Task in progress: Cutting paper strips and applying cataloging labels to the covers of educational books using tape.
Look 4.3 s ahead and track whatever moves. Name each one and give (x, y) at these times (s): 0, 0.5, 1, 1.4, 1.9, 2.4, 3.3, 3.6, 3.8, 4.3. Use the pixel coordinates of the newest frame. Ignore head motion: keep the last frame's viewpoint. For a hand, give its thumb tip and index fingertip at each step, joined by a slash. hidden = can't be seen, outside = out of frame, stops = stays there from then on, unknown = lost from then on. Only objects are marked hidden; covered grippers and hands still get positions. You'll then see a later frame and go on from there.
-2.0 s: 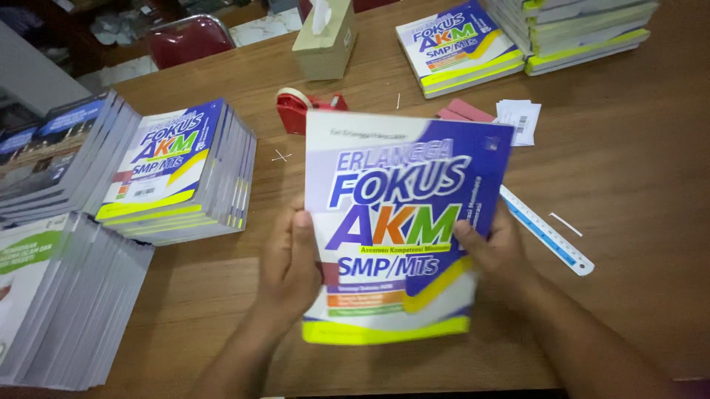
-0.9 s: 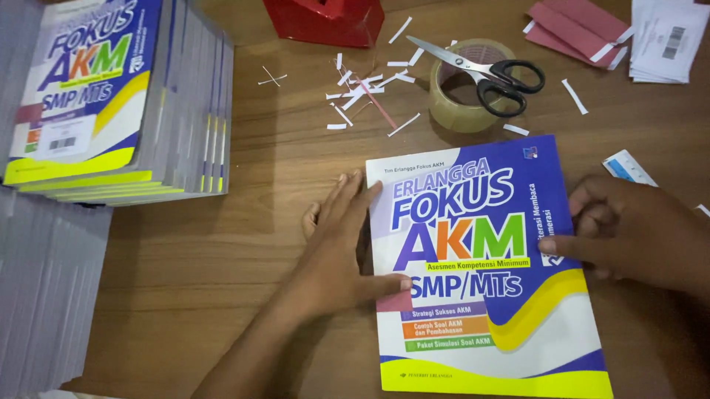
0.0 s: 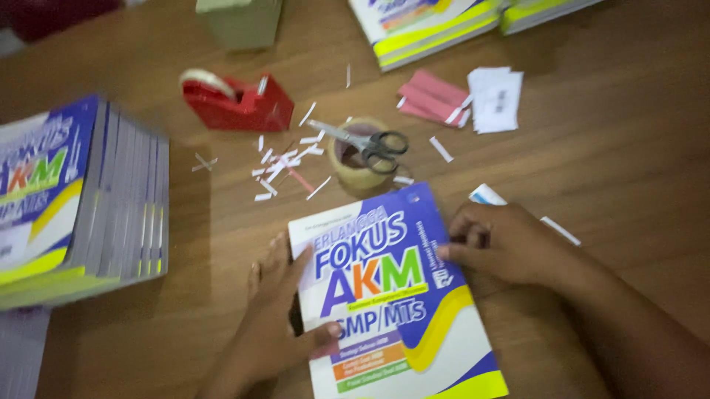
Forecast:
Fokus AKM textbook: (388, 305) (383, 261) stops
white barcode label: (500, 101) (500, 101) (515, 82) (544, 71) (378, 174) (268, 109) (285, 129) (282, 134) (253, 135) (225, 148)
black-handled scissors: (364, 143) (364, 143) (364, 143) (364, 143) (364, 143) (355, 139) (372, 62) (364, 68) (360, 93) (291, 135)
left hand: (335, 329)/(306, 248) (479, 233)/(473, 183) (522, 161)/(511, 119) (544, 135)/(537, 114) (380, 185)/(374, 112) (260, 118)/(268, 116) (262, 98)/(259, 99) (270, 101)/(275, 97) (262, 101)/(276, 102) (238, 111)/(243, 109)
right hand: (450, 253)/(458, 241) (500, 109)/(522, 117) (524, 105)/(532, 97) (553, 83)/(554, 77) (418, 166)/(397, 135) (375, 164)/(387, 151) (327, 132)/(335, 101) (318, 137)/(327, 116) (319, 168)/(328, 133) (268, 205)/(292, 163)

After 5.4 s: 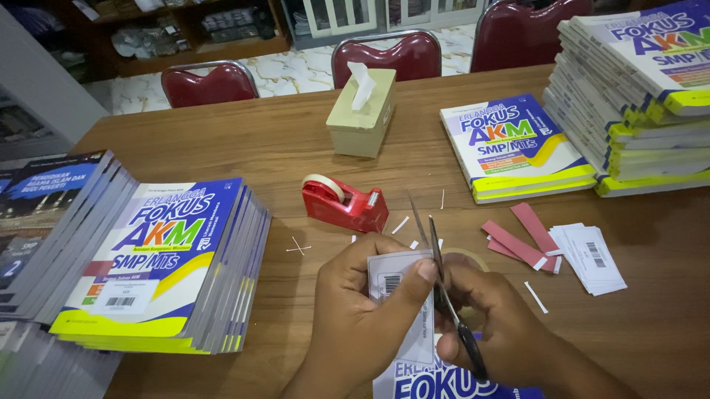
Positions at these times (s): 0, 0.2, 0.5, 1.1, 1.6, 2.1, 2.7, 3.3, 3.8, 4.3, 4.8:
white barcode label: (402, 301) (403, 302) (403, 300) (384, 247) (369, 235) (347, 257) (348, 253) (346, 254) (354, 275) (369, 279) (361, 270)
black-handled scissors: (444, 288) (445, 289) (444, 288) (460, 276) (456, 280) (435, 293) (434, 293) (432, 287) (431, 294) (440, 292) (436, 285)
left hand: (428, 273)/(418, 276) (428, 273)/(417, 277) (431, 282)/(419, 273) (397, 275)/(375, 217) (375, 267)/(337, 198) (395, 266)/(385, 244) (396, 259)/(391, 248) (395, 260)/(390, 248) (406, 259)/(401, 259) (420, 273)/(421, 263) (407, 269)/(407, 261)
right hand: (431, 348)/(426, 316) (433, 348)/(430, 320) (431, 341)/(437, 315) (445, 328)/(450, 301) (443, 331)/(452, 308) (423, 356)/(438, 335) (419, 352)/(438, 335) (416, 346)/(444, 334) (412, 353)/(436, 333) (419, 342)/(436, 329) (418, 345)/(438, 330)

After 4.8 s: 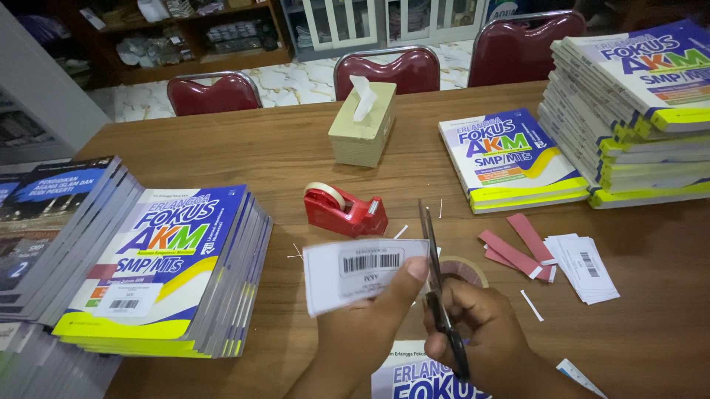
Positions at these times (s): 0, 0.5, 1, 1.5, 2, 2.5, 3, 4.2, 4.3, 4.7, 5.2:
white barcode label: (366, 274) (350, 230) (413, 289) (451, 256) (389, 270) (395, 273) (397, 277) (376, 258) (373, 255) (369, 253) (366, 251)
black-handled scissors: (437, 290) (435, 292) (478, 247) (558, 241) (474, 272) (447, 285) (448, 285) (439, 289) (437, 289) stops
left hand: (411, 273)/(410, 266) (388, 258)/(384, 252) (399, 322)/(393, 322) (480, 348)/(460, 244) (425, 265)/(427, 267) (434, 267)/(427, 270) (436, 269)/(429, 275) (410, 262)/(406, 270) (408, 263)/(405, 267) (406, 264)/(398, 255) (403, 261)/(395, 253)
right hand: (421, 347)/(439, 333) (419, 343)/(437, 334) (439, 283)/(442, 270) (497, 257)/(502, 249) (447, 318)/(433, 278) (431, 332)/(418, 321) (435, 330)/(417, 313) (429, 340)/(410, 318) (427, 342)/(411, 318) (421, 347)/(418, 333) (416, 345)/(423, 340)

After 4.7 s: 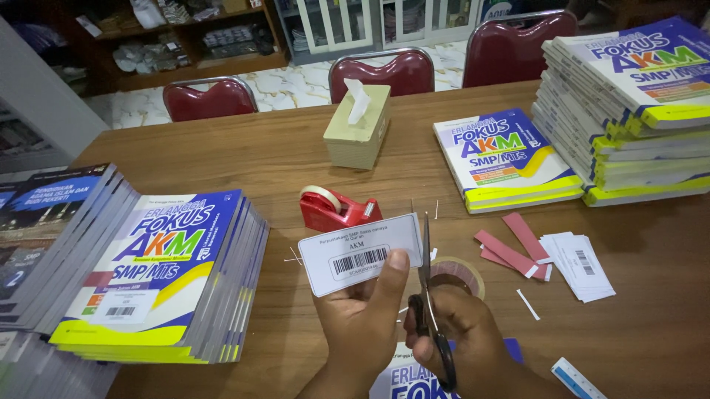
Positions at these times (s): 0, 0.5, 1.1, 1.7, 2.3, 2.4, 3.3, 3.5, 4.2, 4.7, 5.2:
white barcode label: (359, 254) (357, 252) (355, 255) (349, 274) (348, 267) (347, 266) (344, 265) (343, 264) (354, 269) (356, 274) (336, 240)
left hand: (397, 264)/(389, 255) (394, 261)/(385, 253) (393, 261)/(388, 252) (396, 264)/(396, 266) (394, 263)/(398, 268) (394, 263)/(394, 268) (391, 263)/(383, 260) (391, 264)/(382, 262) (400, 268)/(401, 272) (401, 270)/(405, 271) (381, 263)/(386, 266)
right hand: (413, 346)/(411, 333) (409, 344)/(416, 339) (404, 343)/(421, 344) (403, 352)/(422, 342) (405, 348)/(428, 344) (403, 350)/(426, 345) (402, 348)/(421, 343) (402, 350)/(426, 344) (406, 352)/(415, 344) (407, 350)/(413, 343) (399, 360)/(419, 347)

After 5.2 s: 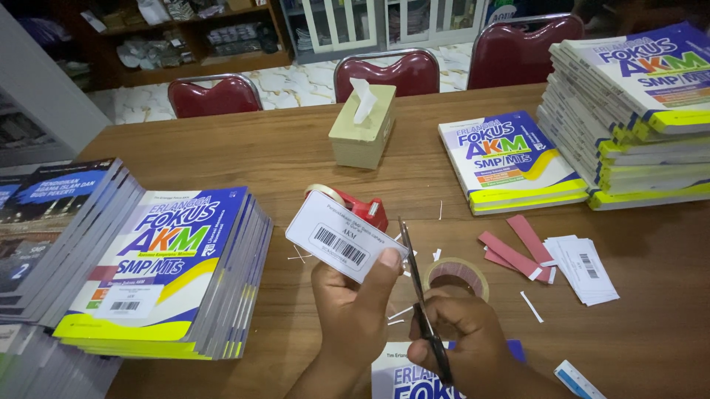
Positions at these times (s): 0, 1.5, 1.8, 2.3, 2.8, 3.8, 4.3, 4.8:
white barcode label: (344, 237) outside outside outside outside outside outside outside
black-handled scissors: (420, 297) (672, 373) stops
left hand: (388, 261)/(392, 265) outside outside outside outside outside outside outside
right hand: (403, 357)/(423, 345) outside outside outside outside outside outside outside

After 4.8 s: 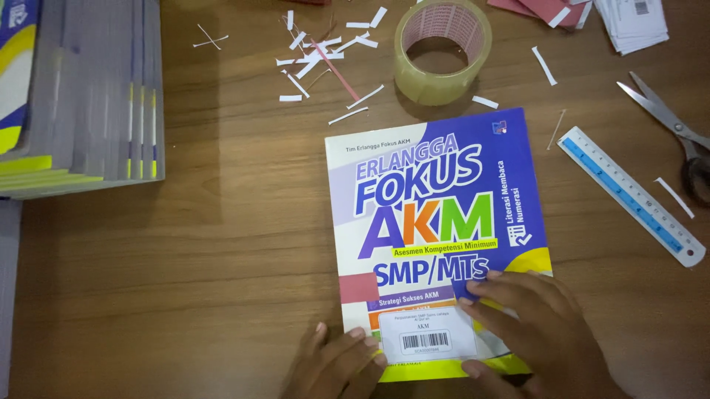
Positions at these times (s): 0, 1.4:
white barcode label: (426, 334) outside
roll of clear packing tape: (442, 50) (521, 297)
left hand: (377, 375)/(381, 359) outside/(398, 381)
right hand: (466, 369)/(465, 311) outside/(549, 349)

